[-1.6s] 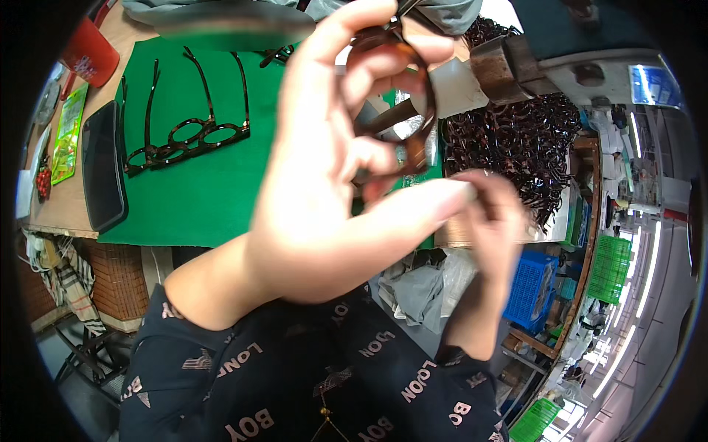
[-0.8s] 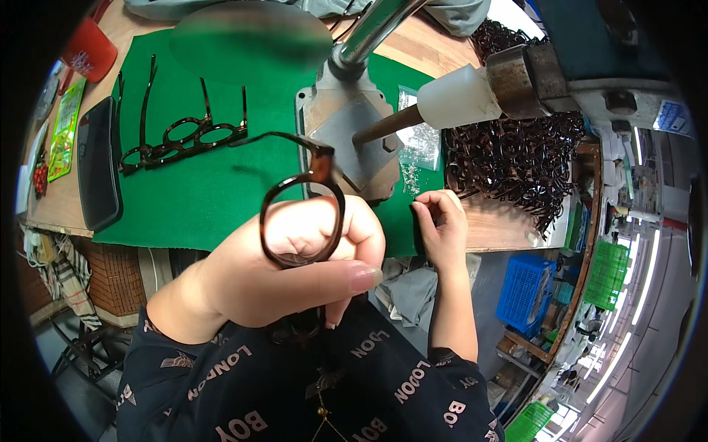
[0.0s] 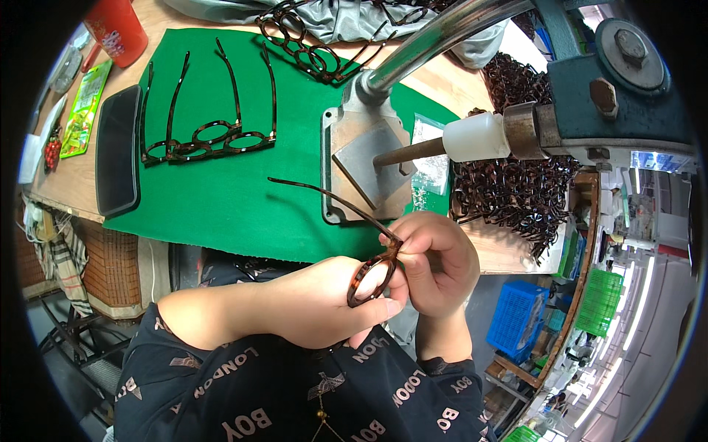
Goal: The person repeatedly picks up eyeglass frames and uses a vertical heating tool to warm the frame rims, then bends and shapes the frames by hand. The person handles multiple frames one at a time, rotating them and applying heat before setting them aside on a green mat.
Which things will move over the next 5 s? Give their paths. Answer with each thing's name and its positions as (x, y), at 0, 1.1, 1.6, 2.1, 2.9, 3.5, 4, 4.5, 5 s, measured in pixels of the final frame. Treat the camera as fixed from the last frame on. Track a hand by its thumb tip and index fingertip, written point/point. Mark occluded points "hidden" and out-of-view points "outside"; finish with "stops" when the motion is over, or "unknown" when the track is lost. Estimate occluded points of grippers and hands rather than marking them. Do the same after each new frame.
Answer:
tortoiseshell eyeglass frame: (363, 304) (477, 206) (498, 216) (346, 210) (289, 191) (211, 144) stops
tortoiseshell eyeglass frame: (304, 55) (304, 55) (304, 55) (304, 55) (304, 55) (304, 55) (273, 35) outside (345, 82)
left hand: (398, 310)/(392, 314) (520, 188)/(504, 243) (541, 186)/(528, 247) (390, 233)/(332, 244) (315, 207)/(247, 213) (260, 48)/(265, 21) outside outside (371, 248)/(308, 66)
right hand: (394, 250)/(404, 247) (565, 252)/(565, 247) unknown

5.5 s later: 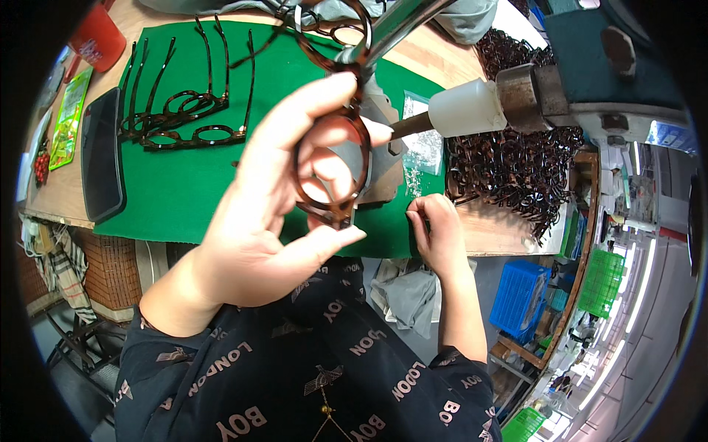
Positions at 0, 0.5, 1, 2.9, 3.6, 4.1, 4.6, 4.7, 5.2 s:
tortoiseshell eyeglass frame: (354, 94) (390, 123) (389, 122) (442, 18) (296, 92) (313, 281) (350, 299) stops
left hand: (352, 237)/(337, 73) (361, 241)/(388, 126) (365, 247)/(393, 133) (483, 151)/(455, 7) (341, 204)/(333, 60) (374, 287)/(375, 266) (390, 300)/(390, 299) (388, 295)/(389, 294) (389, 302)/(387, 303)
right hand: (414, 213)/(417, 210) (381, 242)/(393, 235) (381, 245)/(396, 235) unknown

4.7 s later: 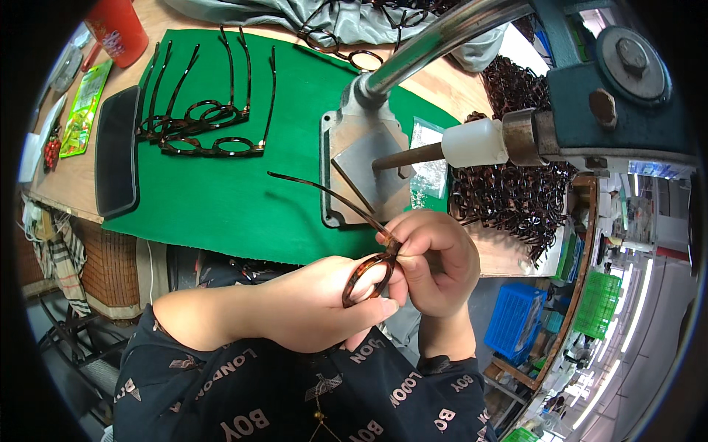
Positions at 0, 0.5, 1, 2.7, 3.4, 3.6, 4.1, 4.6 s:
tortoiseshell eyeglass frame: (356, 309) (355, 308) (358, 307) (393, 283) (490, 232) (484, 225) (299, 204) (229, 131)
left hand: (395, 308)/(394, 307) (395, 314)/(393, 315) (401, 307)/(398, 309) (449, 281)/(447, 288) (530, 195)/(518, 246) (521, 187)/(519, 241) (342, 206)/(293, 220) (274, 114)/(244, 92)
right hand: (391, 252)/(403, 249) (394, 252)/(403, 244) (400, 249)/(411, 244) (463, 234)/(467, 222) unknown

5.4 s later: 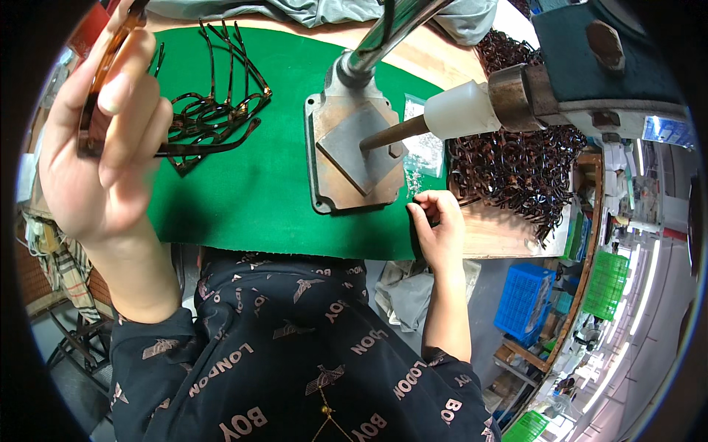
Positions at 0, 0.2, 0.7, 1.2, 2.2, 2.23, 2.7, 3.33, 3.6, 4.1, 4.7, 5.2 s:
tortoiseshell eyeglass frame: (127, 28) (134, 58) (190, 26) (394, 118) (404, 105) (405, 100) (449, 35) (397, 43) (280, 48) (248, 286) (338, 287) (353, 295)
left hand: (87, 81)/(134, 39) (99, 87)/(157, 22) (141, 176)/(164, 19) (366, 244)/(382, 118) (379, 240)/(402, 112) (387, 239)/(407, 106) (488, 157)/(459, 32) (430, 146)/outside (293, 164)/(270, 33) (218, 369)/(281, 349) (378, 285)/(373, 287) (394, 296)/(383, 300)
right hand: (414, 205)/(421, 200) (412, 202)/(419, 198) (416, 205)/(421, 201) (393, 235)/(405, 231) (396, 224)/(407, 202) (401, 220)/(412, 197) unknown

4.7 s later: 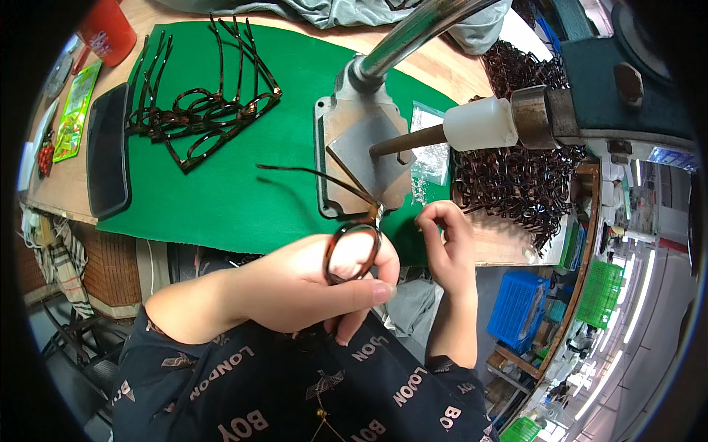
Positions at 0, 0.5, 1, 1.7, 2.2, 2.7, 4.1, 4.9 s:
tortoiseshell eyeglass frame: (197, 125) (197, 125) (197, 125) (197, 125) (197, 125) (197, 125) (571, 359) hidden
tortoiseshell eyeglass frame: (230, 133) (230, 133) (230, 133) (230, 133) (230, 133) (230, 133) (576, 363) hidden
tortoiseshell eyeglass frame: (345, 293) (359, 302) (357, 305) (470, 209) (497, 215) (480, 178) (573, 362) hidden
tortoiseshell eyeglass frame: (171, 110) (171, 110) (171, 110) (171, 110) (171, 110) (171, 110) (588, 355) hidden
tortoiseshell eyeglass frame: (186, 118) (186, 118) (186, 118) (186, 118) (186, 118) (186, 118) (570, 356) hidden
left hand: (388, 293)/(381, 294) (402, 303)/(390, 307) (404, 307)/(393, 315) (525, 186)/(507, 238) (550, 181)/(530, 236) (522, 162)/(498, 228) (312, 286)/(323, 178) outside
right hand: (424, 221)/(426, 222) (393, 236)/(401, 232) (399, 239)/(406, 222) (577, 253)/(571, 242) unknown

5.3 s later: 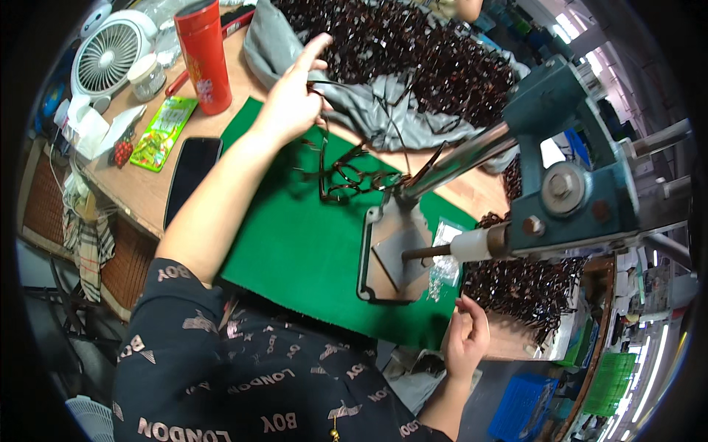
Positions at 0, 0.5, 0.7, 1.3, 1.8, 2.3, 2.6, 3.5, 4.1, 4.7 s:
tortoiseshell eyeglass frame: (323, 122) (237, 103) (248, 91) (306, 164) (321, 177) (330, 181) (340, 191) (423, 251) (422, 249) (426, 245)
left hand: (315, 92)/(327, 55) (225, 94)/(242, 107) (207, 133)/(250, 108) (299, 229)/(298, 161) (328, 268)/(305, 160) (334, 271)/(311, 165) (345, 282)/(320, 172) (389, 328)/(422, 250) (400, 330)/(421, 247) (414, 334)/(429, 237)
right hand: (456, 314)/(464, 301) (442, 311)/(446, 306) (431, 311)/(437, 306) (431, 311)/(436, 309) (430, 307)/(436, 304) (429, 308)/(433, 306) (427, 306)/(431, 304) (402, 323)/(409, 320) (407, 321)/(412, 319) (420, 319)/(430, 306)

